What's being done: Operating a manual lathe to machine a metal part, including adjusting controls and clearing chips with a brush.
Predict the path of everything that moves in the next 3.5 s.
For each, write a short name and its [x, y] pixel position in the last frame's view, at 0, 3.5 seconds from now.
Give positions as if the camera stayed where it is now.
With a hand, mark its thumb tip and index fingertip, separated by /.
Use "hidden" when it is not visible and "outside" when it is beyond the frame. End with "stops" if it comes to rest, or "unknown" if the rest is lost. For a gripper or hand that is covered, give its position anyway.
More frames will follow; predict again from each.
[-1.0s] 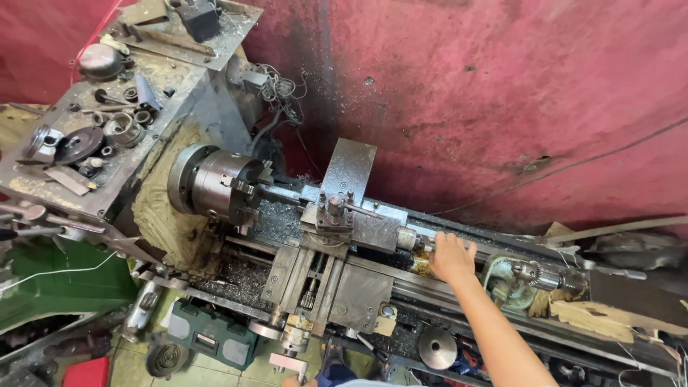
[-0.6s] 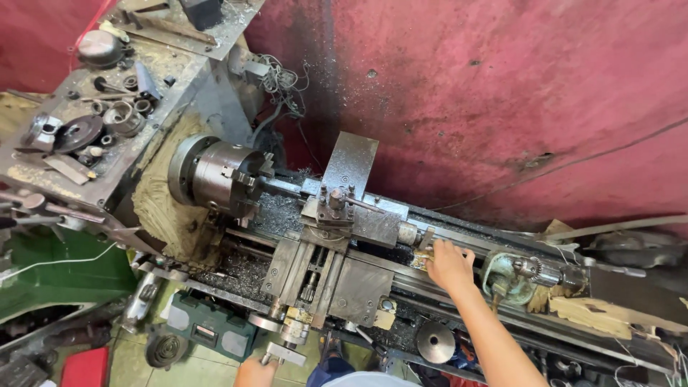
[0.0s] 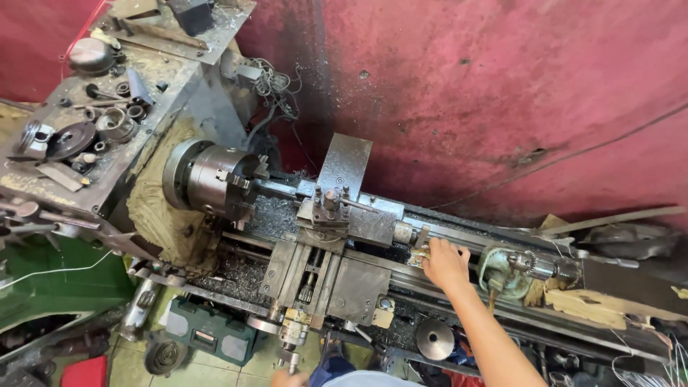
left hand: [307, 377]/[302, 384] [281, 371]/[277, 375]
right hand: [424, 259]/[432, 252] [436, 241]/[443, 244]

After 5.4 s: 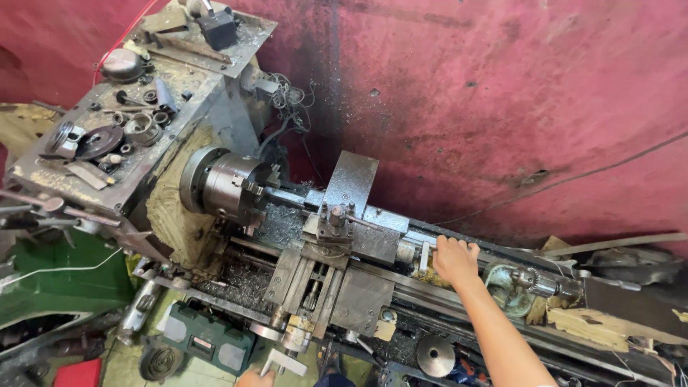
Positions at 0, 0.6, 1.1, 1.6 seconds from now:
left hand: [273, 369]/[270, 377] [304, 377]/[297, 386] [287, 367]/[281, 378] [285, 377]/[283, 383]
right hand: [437, 251]/[443, 252] [426, 262]/[431, 264] [428, 271]/[433, 276] [429, 273]/[432, 278]

